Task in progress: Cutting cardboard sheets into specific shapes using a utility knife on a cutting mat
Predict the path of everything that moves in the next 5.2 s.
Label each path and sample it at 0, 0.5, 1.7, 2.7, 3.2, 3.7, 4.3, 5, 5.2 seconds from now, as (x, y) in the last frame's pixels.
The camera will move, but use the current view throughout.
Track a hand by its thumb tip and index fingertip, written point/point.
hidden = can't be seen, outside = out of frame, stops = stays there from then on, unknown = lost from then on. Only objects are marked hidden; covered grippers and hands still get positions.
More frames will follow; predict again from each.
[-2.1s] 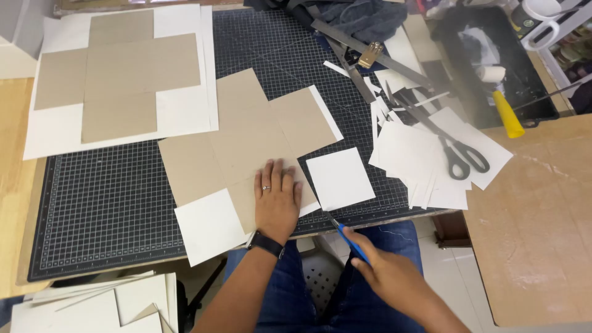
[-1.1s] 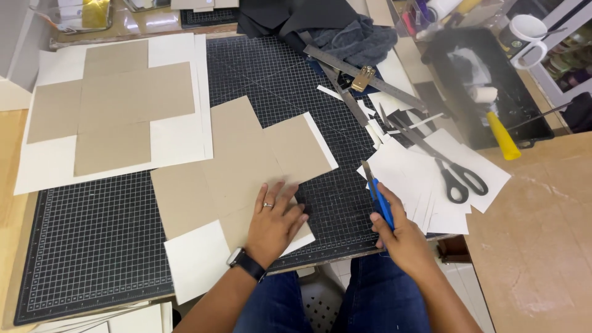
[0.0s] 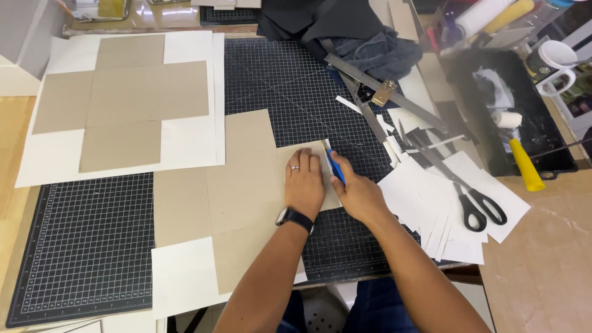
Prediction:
blue utility knife: (336, 167) (337, 176) (357, 237) (421, 221) (379, 244) (299, 241) (289, 231) (305, 237) (311, 243)
cross-shaped brown cardboard: (242, 195) (242, 195) (242, 195) (246, 201) (274, 169) stops
left hand: (320, 167)/(317, 159) (320, 168)/(316, 159) (315, 169)/(315, 158) (248, 265)/(245, 250) (315, 237)/(316, 226) (266, 221)/(261, 206) stops
right hand: (333, 180)/(333, 157) (338, 194)/(335, 174) (354, 259)/(354, 224) (412, 231)/(421, 202) (374, 264)/(384, 227) (299, 260)/(292, 227) (298, 256)/(290, 228) (318, 272)/(308, 240) (326, 278)/(315, 246)

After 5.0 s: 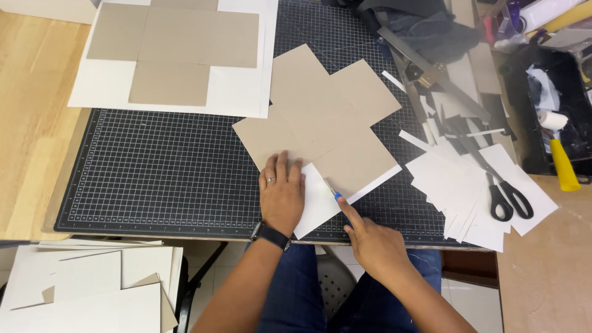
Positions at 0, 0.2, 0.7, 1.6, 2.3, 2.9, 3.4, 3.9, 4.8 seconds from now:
blue utility knife: (339, 197) (343, 203) (358, 225) (382, 237) (500, 225) (425, 173) (402, 163) (397, 161) (395, 190)
cross-shaped brown cardboard: (317, 125) (317, 125) (317, 125) (317, 125) (320, 123) (302, 162) stops
white paper square: hidden hidden (315, 198) (337, 236) (459, 193) (470, 189) stops
left hand: (303, 175)/(298, 160) (302, 175)/(299, 160) (303, 175)/(300, 161) (333, 272)/(330, 266) (271, 133)/(253, 120) (279, 241)/(263, 218) (377, 165)/(376, 148) (375, 164)/(373, 150) (372, 162)/(370, 149)
right hand: (347, 231)/(341, 200) (354, 238)/(347, 207) (370, 260)/(362, 227) (354, 249)/(365, 245) (470, 217)/(491, 218) (408, 175)/(412, 175) (397, 179)/(404, 149) (395, 176)/(398, 149) (395, 216)/(395, 188)

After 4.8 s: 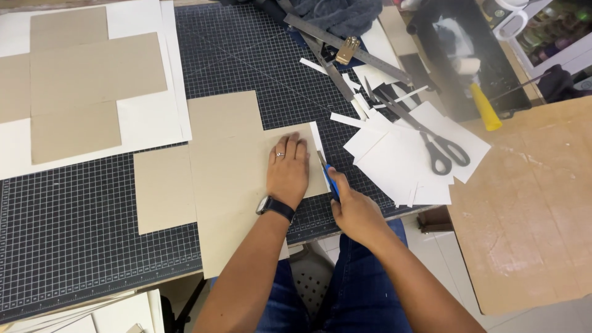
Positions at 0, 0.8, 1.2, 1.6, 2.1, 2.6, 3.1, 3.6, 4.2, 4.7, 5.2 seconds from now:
blue utility knife: (330, 179) (345, 225) (367, 214) (382, 202) (319, 242) (353, 142) (296, 129) (291, 131) (284, 131) (288, 152) (288, 134)
cross-shaped brown cardboard: (230, 178) (230, 178) (230, 178) (234, 178) (251, 194) (255, 202) (252, 198) stops
left hand: (308, 155)/(303, 142) (306, 154)/(302, 140) (268, 151)/(276, 138) (195, 149)/(186, 134) (185, 190)/(169, 174) (229, 268)/(223, 251) (272, 129)/(272, 120) stops
right hand: (336, 205)/(330, 177) (349, 254)/(344, 215) (363, 233)/(362, 197) (366, 220)/(396, 186) (303, 263)/(311, 247) (340, 155)/(349, 150) (292, 147)/(296, 117) (290, 144)/(290, 119) (287, 150)/(286, 128) (291, 173)/(288, 149) (287, 151)/(288, 128)

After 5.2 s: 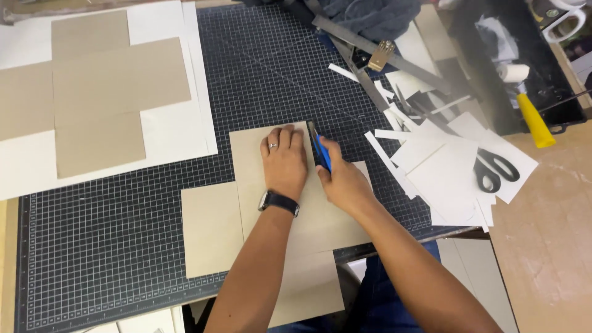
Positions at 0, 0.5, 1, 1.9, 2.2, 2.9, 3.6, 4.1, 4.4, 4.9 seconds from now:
blue utility knife: (322, 152) (323, 164) (327, 182) (324, 156) (320, 157) (377, 155) (378, 173) (385, 171) (391, 174) (389, 177)
left hand: (300, 143)/(300, 133) (300, 142)/(301, 133) (300, 144)/(300, 133) (301, 143)/(301, 135) (300, 143)/(300, 135) (303, 145)/(301, 127) (294, 117)/(282, 105) (356, 159)/(339, 135) (363, 146)/(344, 126) (269, 195)/(246, 170)
right hand: (321, 170)/(322, 144) (326, 182)/(322, 159) (329, 206)/(325, 178) (323, 177)/(323, 149) (321, 178)/(319, 152) (367, 169)/(380, 143) (370, 178)/(383, 154) (378, 179)/(396, 156) (384, 180)/(404, 157) (381, 183)/(403, 160)

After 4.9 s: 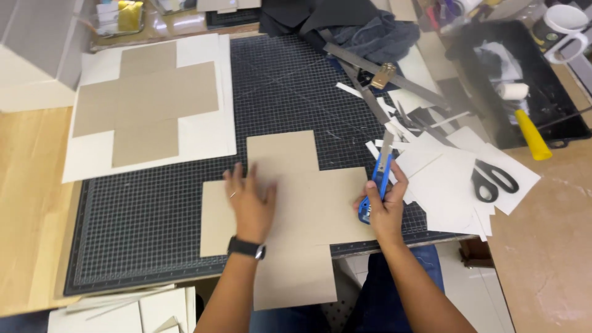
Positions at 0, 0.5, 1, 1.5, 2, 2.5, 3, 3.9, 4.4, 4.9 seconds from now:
blue utility knife: (378, 178) (348, 177) (342, 214) (338, 214) (350, 207) (357, 205) (359, 206) (351, 208) (329, 200) (324, 200)
cross-shaped brown cardboard: (288, 211) (290, 222) (160, 316) outside outside stops
cardboard cross on white sheet: (147, 100) (147, 100) (147, 100) (147, 100) (147, 100) (147, 100) (147, 99) (252, 184) (264, 160) (262, 160)
left hand: (273, 189)/(254, 166) (258, 294)/(259, 290) outside outside (161, 193)/(153, 181) (225, 137)/(220, 126) (220, 131)/(218, 100) (278, 251)/(253, 217) (309, 205)/(296, 182) (312, 200)/(300, 179)
right hand: (370, 183)/(392, 163) (343, 185)/(356, 160) (338, 221)/(349, 200) (336, 217)/(344, 200) (344, 218)/(361, 193) (351, 219)/(368, 190) (353, 220)/(369, 191) (342, 219)/(358, 190) (327, 217)/(325, 189) (322, 218)/(322, 189)

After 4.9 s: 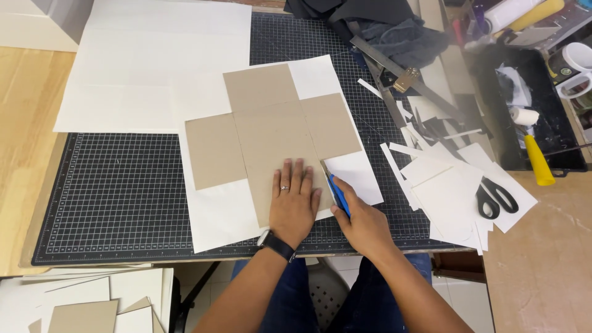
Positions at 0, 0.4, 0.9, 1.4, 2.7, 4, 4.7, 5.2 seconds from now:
blue utility knife: (338, 192) (334, 190) (336, 194) (343, 214) (372, 246) (287, 203) (288, 198) (301, 214)
cardboard cross on white sheet: (275, 143) (275, 143) (275, 143) (275, 143) (277, 139) (279, 132) stops
left hand: (320, 191)/(311, 168) (321, 191)/(311, 169) (321, 190)/(310, 169) (320, 190)/(310, 169) (310, 220)/(300, 200) (264, 185)/(258, 169) stops
right hand: (334, 210)/(335, 181) (335, 210)/(333, 184) (338, 216)/(334, 191) (345, 238)/(342, 211) (364, 261)/(375, 225) (287, 220)/(287, 190) (298, 223)/(294, 197) (312, 245)/(307, 217)

